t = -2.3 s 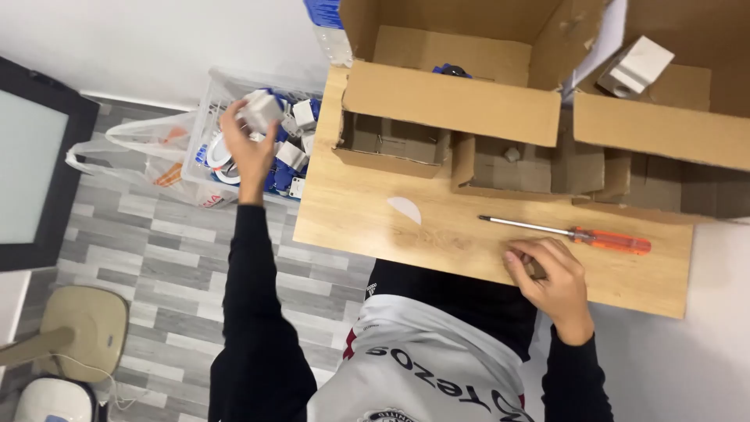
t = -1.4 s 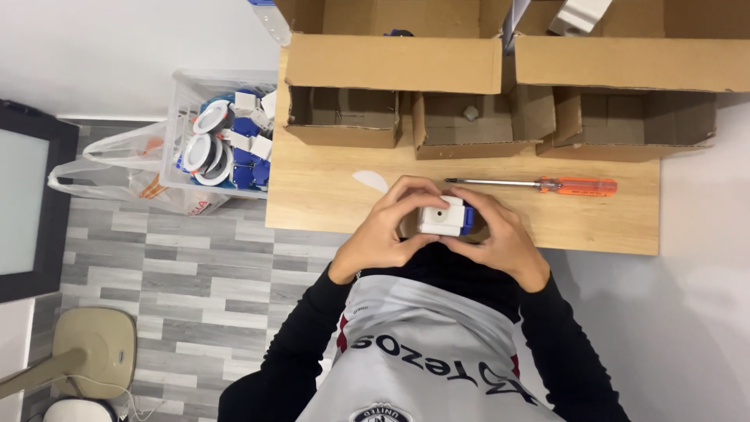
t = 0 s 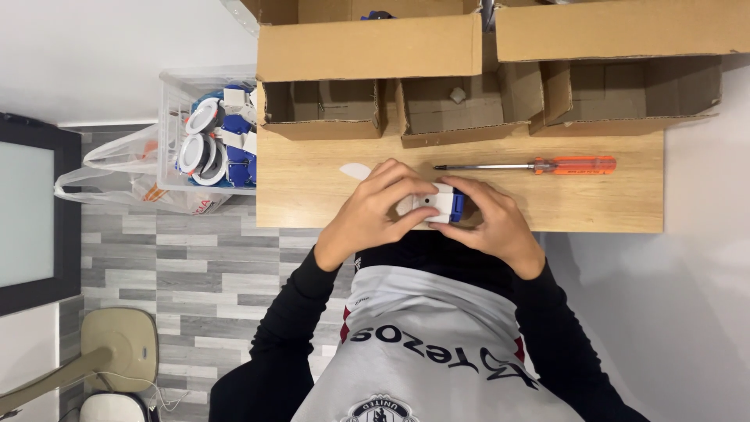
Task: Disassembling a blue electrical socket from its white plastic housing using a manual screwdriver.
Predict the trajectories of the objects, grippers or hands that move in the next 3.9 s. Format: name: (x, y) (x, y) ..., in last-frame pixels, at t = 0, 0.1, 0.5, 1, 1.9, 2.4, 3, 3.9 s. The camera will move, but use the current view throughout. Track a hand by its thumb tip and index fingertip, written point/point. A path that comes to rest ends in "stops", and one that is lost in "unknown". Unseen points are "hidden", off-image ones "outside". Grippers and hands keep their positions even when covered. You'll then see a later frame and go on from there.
small white plastic gland nut: (427, 202) (426, 201) (425, 200) hidden hidden (377, 153) (391, 142) (411, 126)
left hand: (435, 209)/(439, 190) (442, 208)/(441, 186) (433, 209)/(444, 195) (425, 208)/(445, 199) (429, 207)/(434, 194) (359, 147)/(391, 135) (427, 157)/(429, 148) (448, 198)/(450, 186)

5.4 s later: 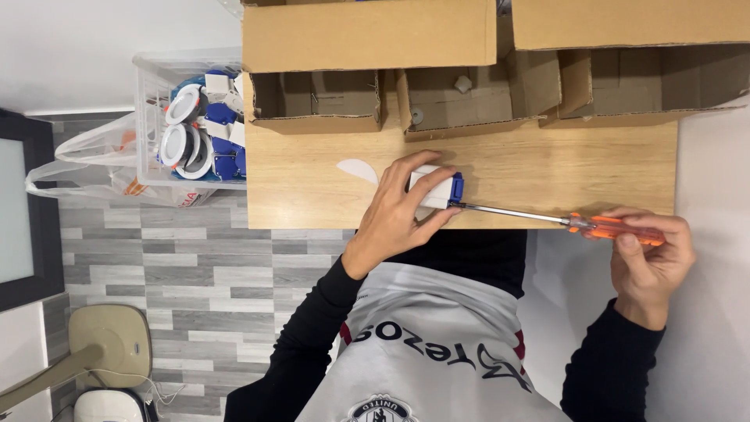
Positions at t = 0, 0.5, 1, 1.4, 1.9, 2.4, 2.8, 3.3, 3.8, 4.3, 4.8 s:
right hand: (624, 235)/(633, 223) (606, 227)/(604, 227) (589, 245)/(611, 235) (600, 233)/(601, 223) (603, 220)/(598, 216) (603, 217)/(592, 216) (587, 240)/(607, 226) (595, 239)/(604, 227) (597, 239)/(601, 225) (604, 230)/(599, 226) (591, 253)/(602, 218)

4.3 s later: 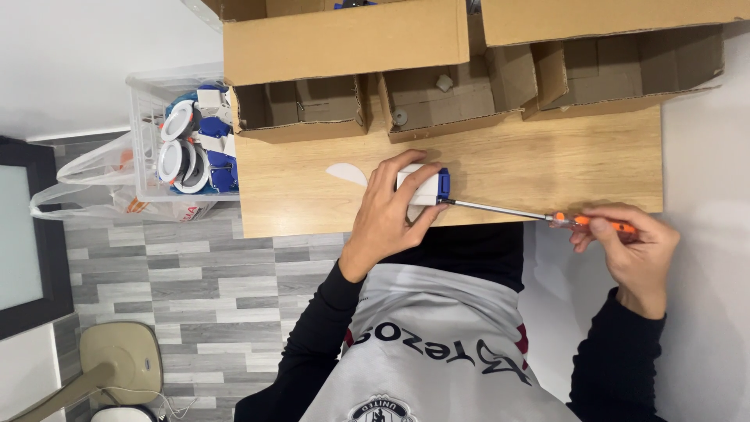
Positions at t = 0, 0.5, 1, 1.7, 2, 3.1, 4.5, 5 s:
orange-handled screwdriver: (545, 218) (544, 218) (549, 217) (550, 214) (546, 218) (558, 217) (575, 210) (554, 211)
left hand: (448, 203)/(437, 166) (447, 202)/(436, 165) (447, 202)/(437, 165) (438, 204)/(435, 163) (438, 200)/(432, 165) (444, 201)/(447, 192) (453, 216)/(439, 171) (448, 214)/(442, 181)
right hand: (593, 218)/(589, 214) (582, 242)/(591, 206) (580, 236)/(603, 219) (578, 234)/(600, 213) (584, 229)/(593, 212) (605, 240)/(612, 224) (654, 216)/(653, 210) (629, 219)/(626, 214)

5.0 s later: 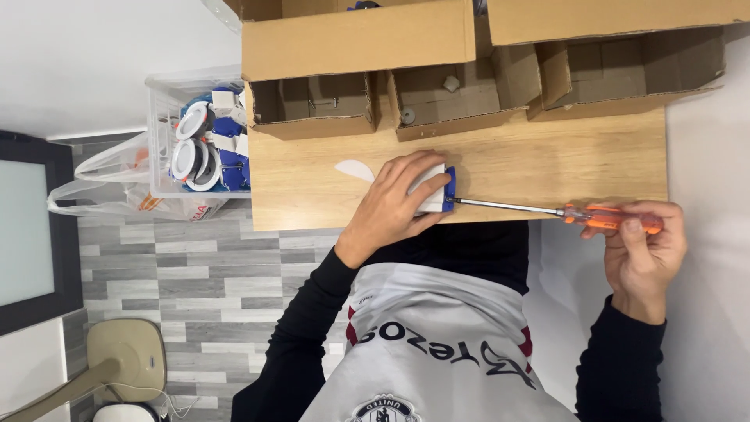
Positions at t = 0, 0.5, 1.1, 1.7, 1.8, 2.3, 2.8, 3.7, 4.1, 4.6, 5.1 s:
right hand: (632, 218)/(629, 214) (627, 213)/(626, 209) (597, 228)/(606, 217) (594, 224)/(596, 212) (590, 230)/(598, 215) (592, 220)/(595, 211) (604, 211)/(591, 215) (589, 233)/(604, 216) (591, 222)/(591, 215) (598, 216)/(586, 210) (579, 238)/(596, 207)

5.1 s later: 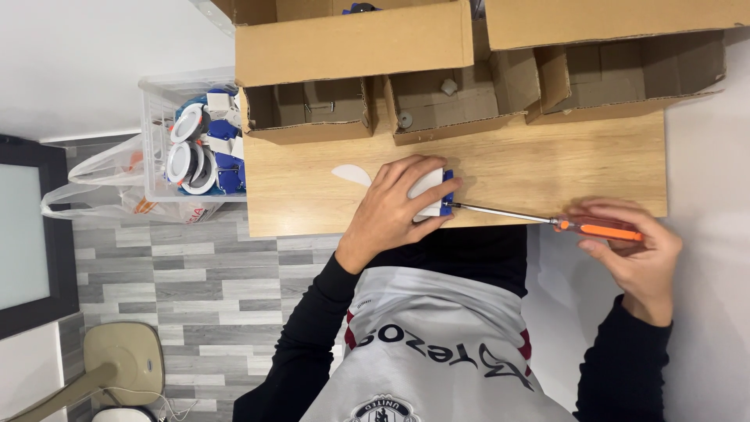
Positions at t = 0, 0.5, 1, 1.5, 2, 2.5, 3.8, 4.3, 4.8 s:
orange-handled screwdriver: (551, 220) (553, 220) (553, 222) (549, 220) (559, 219) (571, 216) (580, 220) (571, 217) (563, 216)
left hand: (453, 213)/(456, 182) (458, 219)/(457, 183) (445, 207)/(456, 183) (440, 202)/(455, 182) (448, 201)/(455, 187) (398, 165)/(390, 160) (462, 209)/(451, 187) (460, 207)/(453, 194) (460, 206)/(457, 193)
right hand: (579, 241)/(596, 211) (581, 240)/(601, 222) (587, 241)/(602, 228) (590, 231)/(597, 218) (596, 239)/(612, 236) (614, 237)/(631, 236) (661, 226)/(664, 216) (646, 227)/(653, 217) (633, 219)/(626, 216)

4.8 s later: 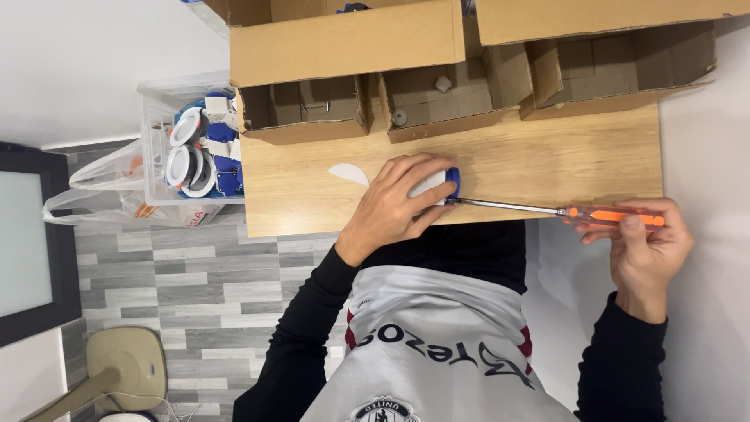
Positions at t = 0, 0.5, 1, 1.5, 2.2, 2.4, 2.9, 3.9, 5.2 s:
right hand: (627, 211)/(622, 210) (600, 231)/(619, 216) (604, 218)/(599, 215) (605, 214)/(589, 206) (605, 212)/(591, 203) (597, 221)/(597, 211) (606, 206)/(588, 209) (598, 230)/(612, 217) (590, 234)/(609, 214)

